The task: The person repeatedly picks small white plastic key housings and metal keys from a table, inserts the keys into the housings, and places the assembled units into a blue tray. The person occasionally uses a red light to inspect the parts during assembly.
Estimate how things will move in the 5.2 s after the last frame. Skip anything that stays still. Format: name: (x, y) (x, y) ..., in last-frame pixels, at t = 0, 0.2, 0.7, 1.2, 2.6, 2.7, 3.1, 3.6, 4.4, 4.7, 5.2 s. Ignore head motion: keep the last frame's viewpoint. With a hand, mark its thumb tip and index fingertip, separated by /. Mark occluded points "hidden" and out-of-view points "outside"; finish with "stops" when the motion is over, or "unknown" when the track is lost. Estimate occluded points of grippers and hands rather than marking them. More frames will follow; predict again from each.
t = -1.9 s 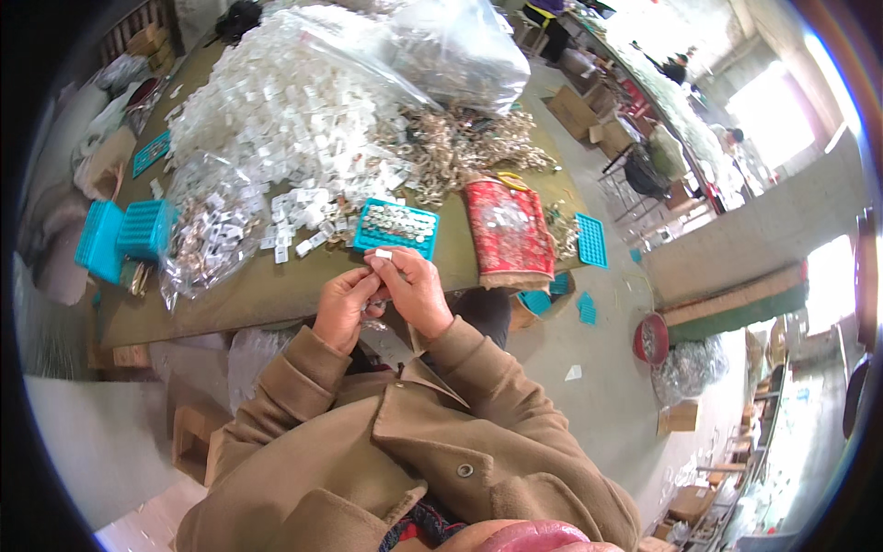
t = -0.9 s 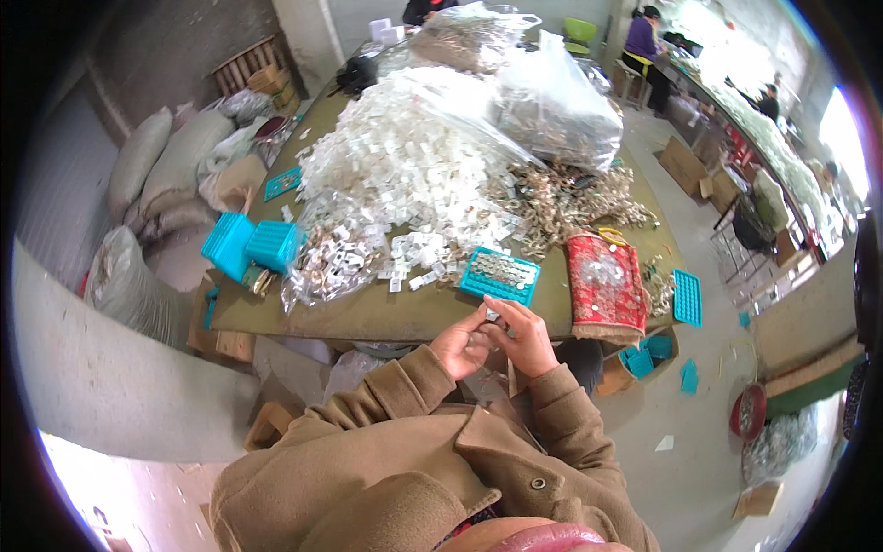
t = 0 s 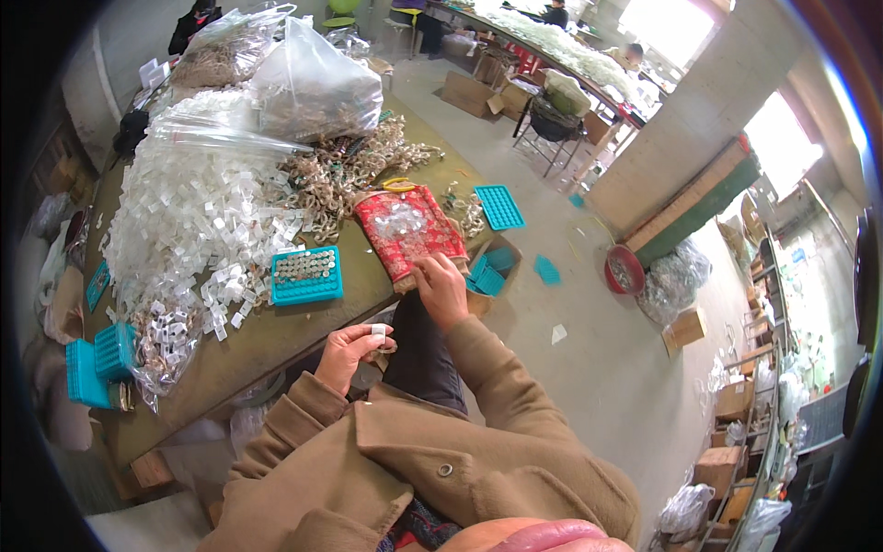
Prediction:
white plastic battery case with LED string: (378, 333) (373, 339) (370, 328) (379, 307) (363, 283) (360, 287) (340, 304) (326, 319) (200, 300) hidden hidden
left hand: (379, 336)/(388, 331) (371, 339)/(383, 340) (367, 330)/(380, 332) (374, 302)/(391, 308) (348, 282)/(365, 279) (346, 284)/(360, 281) (333, 300)/(343, 304) (319, 317)/(324, 321) (206, 293)/(212, 283) (166, 301)/(159, 292) (226, 298)/(235, 285)
right hand: (414, 270)/(419, 264) (407, 268)/(416, 263) (414, 255)/(424, 258) (417, 256)/(419, 258) (374, 280)/(375, 277) (369, 285)/(369, 280) (352, 296)/(350, 298) (335, 314)/(332, 313) (265, 266)/(265, 266) (250, 258)/(267, 251) (255, 244)/(253, 244)

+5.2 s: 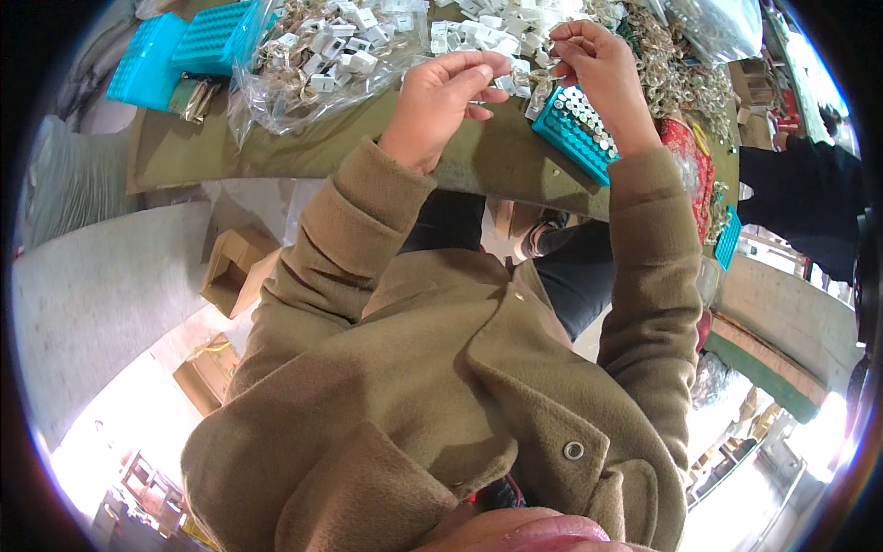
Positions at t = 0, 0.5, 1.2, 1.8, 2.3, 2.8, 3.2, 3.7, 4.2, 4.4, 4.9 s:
coiled LED wire with small circuit board: (544, 80) (531, 117) (560, 170) (553, 179) (550, 182) (544, 185) (552, 200) (556, 195) (557, 161) (554, 164) (558, 182)
white hinged plastic housing: (477, 96) (477, 96) (477, 96) (477, 96) (477, 96) (504, 109) (558, 146) (568, 148) (563, 137) (559, 137) (567, 146)
left hand: (491, 70)/(509, 63) (532, 101)/(539, 114) (570, 153)/(567, 156) (564, 168)/(561, 167) (508, 146)/(508, 141) (492, 115)/(493, 100) (541, 154)/(549, 133) (543, 158)/(552, 131) (541, 145)/(553, 123) (538, 143)/(548, 122) (541, 150)/(553, 127)
right hand: (559, 42)/(552, 38) (559, 94)/(543, 67) (578, 149)/(578, 140) (570, 166)/(570, 160) (580, 165)/(579, 161) (554, 159)/(553, 157) (567, 165)/(564, 163) (567, 170)/(565, 170) (565, 162)/(563, 150) (558, 164)/(564, 141) (561, 166)/(559, 163)

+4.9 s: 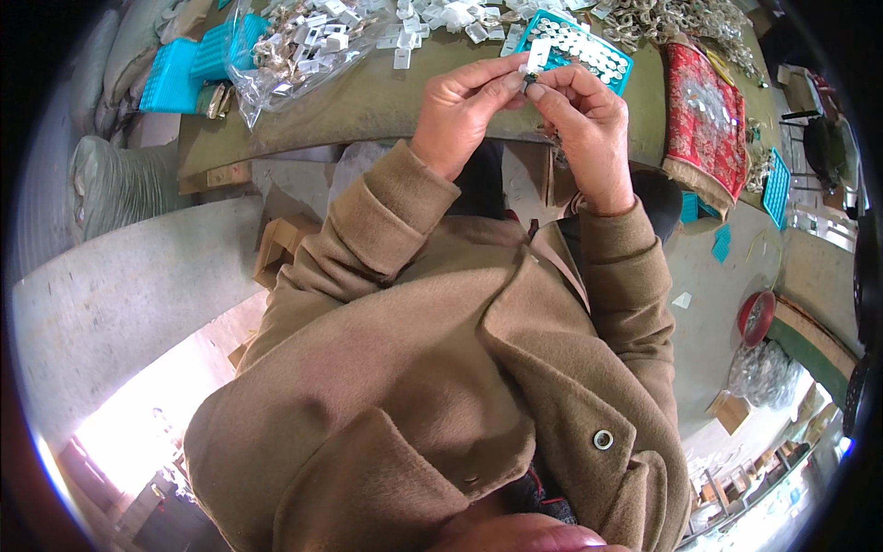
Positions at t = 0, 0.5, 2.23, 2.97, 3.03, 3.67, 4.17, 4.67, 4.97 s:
coiled LED wire with small circuit board: (539, 110) hidden (584, 159) (583, 128) (582, 128) (576, 135) stops
white hinged plastic housing: (534, 69) (519, 68) (571, 99) (571, 71) (571, 72) (574, 82) (564, 75) (573, 77) (577, 83)
silver button cell battery: hidden hidden hidden (609, 80) (609, 79) (568, 92) (559, 92) (565, 85) (567, 91)
silver button cell battery: hidden hidden hidden hidden hidden hidden (592, 73) (576, 88) (572, 92)
left hand: (513, 81)/(524, 58) (510, 64)/(520, 68) (565, 112)/(576, 115) (568, 85)/(577, 87) (568, 85)/(577, 87) (560, 94)/(569, 93) (552, 81)/(563, 90) (563, 91)/(573, 92) (567, 98)/(576, 92)
right hand: (535, 91)/(533, 90) (532, 86)/(541, 77) (609, 84)/(611, 80) (609, 80)/(614, 73) (608, 80)/(615, 74) (582, 104)/(579, 93) (597, 78)/(598, 69) (586, 91)/(591, 75) (590, 100)/(584, 86)

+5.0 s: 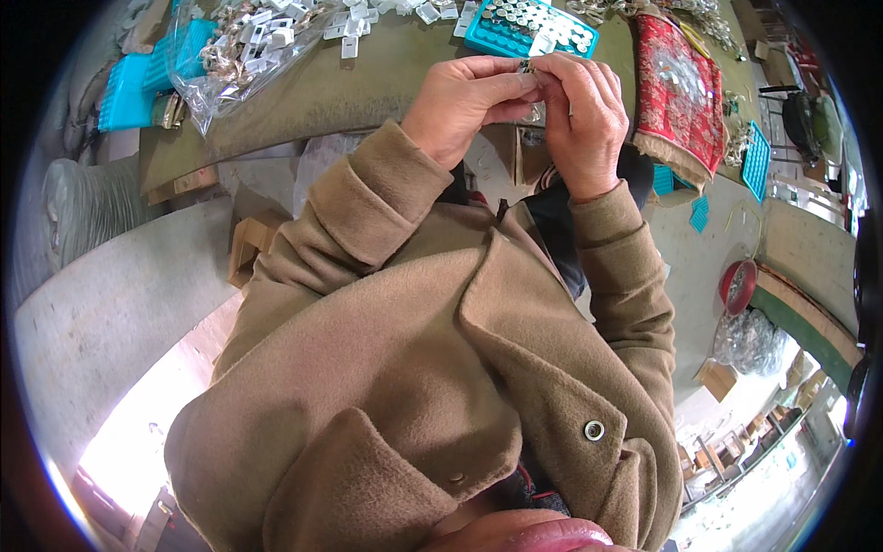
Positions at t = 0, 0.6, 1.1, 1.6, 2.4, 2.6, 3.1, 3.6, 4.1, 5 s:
coiled LED wire with small circuit board: (535, 110) (532, 130) (540, 138) (543, 131) (581, 165) (570, 165) (564, 151) (555, 146) (518, 141) (468, 112)
white hinged plastic housing: (534, 58) (540, 61) (545, 85) (542, 78) (618, 135) (616, 126) (601, 111) (586, 84) (550, 87) (464, 40)
silver button cell battery: (526, 68) (530, 69) (536, 96) hidden hidden hidden hidden hidden hidden hidden
silver button cell battery: (531, 68) (535, 68) (541, 90) hidden hidden hidden hidden hidden hidden hidden
left hand: (526, 75)/(536, 67) (519, 77)/(533, 69) (510, 76)/(534, 86) (522, 59)/(541, 81) (613, 140)/(616, 137) (616, 130)/(621, 136) (593, 97)/(608, 116) (571, 71)/(593, 86) (543, 75)/(553, 90) (479, 35)/(499, 44)
right hand: (551, 75)/(543, 61) (545, 66)/(553, 44) (563, 70)/(532, 60) (537, 103)/(540, 55) (681, 111)/(681, 109) (661, 99)/(668, 103) (693, 102)/(689, 88) (604, 87)/(601, 80) (567, 93)/(570, 89) outside

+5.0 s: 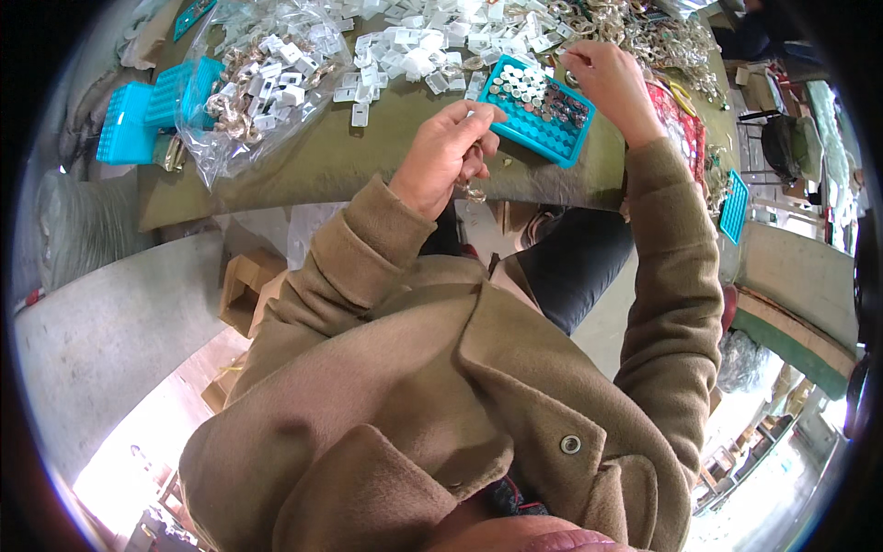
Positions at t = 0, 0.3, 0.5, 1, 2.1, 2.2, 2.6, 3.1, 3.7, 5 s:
coiled LED wire with small circuit board: (472, 189) (467, 184) (455, 187) (448, 158) hidden hidden hidden hidden (429, 221) hidden
white hinged plastic housing: (472, 116) (469, 124) (453, 122) (422, 105) (475, 164) (479, 166) (446, 170) (436, 161) (424, 149) hidden
coiled LED wire with small circuit board: hidden (561, 64) (573, 66) (530, 61) (524, 164) (528, 161) (502, 179) (482, 187) (511, 195) (499, 166)
white hinged plastic housing: (360, 109) (360, 109) (360, 109) (360, 109) (360, 109) (360, 109) (360, 109) (375, 98) (476, 165) (507, 140)
left hand: (487, 114)/(503, 120) (483, 118)/(494, 123) (474, 116)/(484, 118) (459, 90)/(475, 71) (518, 159)/(520, 156) (520, 161)/(521, 159) (483, 176)/(485, 172) (381, 106)/(365, 101) (466, 155)/(472, 140) (494, 158)/(501, 134)
right hand: (565, 56)/(566, 57) (560, 58)/(561, 59) (573, 50)/(574, 49) (542, 57)/(529, 39) (535, 154)/(539, 139) (537, 157)/(543, 145) (522, 155)/(524, 150) (496, 164)/(499, 162) (501, 165)/(501, 160) (501, 158)/(501, 153)

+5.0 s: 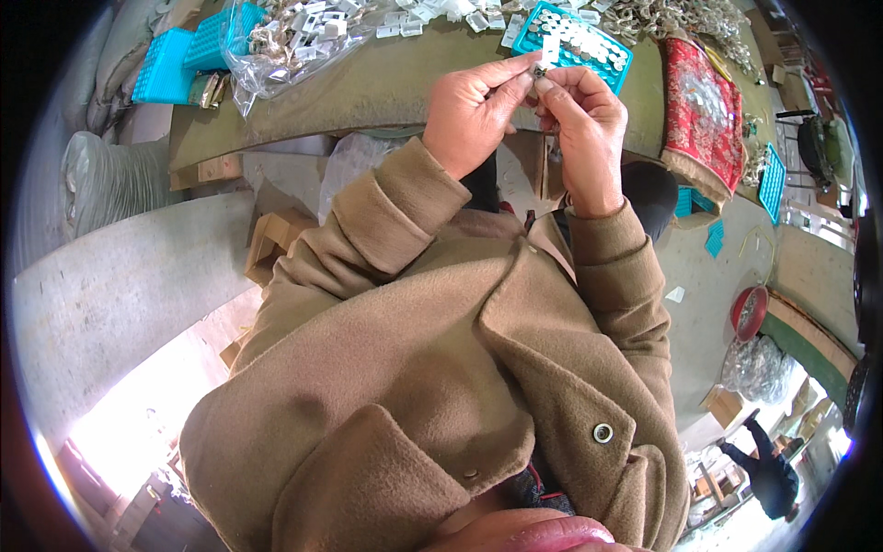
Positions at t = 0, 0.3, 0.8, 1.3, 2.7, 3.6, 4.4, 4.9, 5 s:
coiled LED wire with small circuit board: hidden (482, 138) (492, 161) (505, 142) (501, 135) (495, 144) (504, 145) stops
white hinged plastic housing: hidden hidden (474, 99) (496, 94) (505, 93) hidden hidden hidden hidden
coiled LED wire with small circuit board: (539, 91) (534, 90) (515, 69) (549, 111) (547, 111) (544, 111) (543, 119) (537, 109) (541, 102)
white hinged plastic housing: (546, 61) (527, 61) (513, 58) (528, 56) (535, 49) (528, 57) (534, 59) stops
silver button cell battery: hidden hidden hidden hidden (548, 61) (528, 72) (533, 70) stops
silver button cell battery: hidden hidden hidden hidden hidden (561, 46) (538, 67) stops
left hand: (534, 80)/(541, 62) (524, 70)/(527, 66) (489, 54)/(513, 56) (517, 62)/(530, 63) (531, 65)/(541, 65) (519, 64)/(531, 70) (533, 77)/(544, 73) stops
right hand: (541, 83)/(541, 79) (533, 90)/(542, 75) (547, 88)/(560, 80) (611, 67)/(613, 64) (556, 62)/(562, 54) (572, 49)/(572, 43) (549, 73)/(547, 61) (549, 70)/(557, 55) (553, 56)/(551, 58)

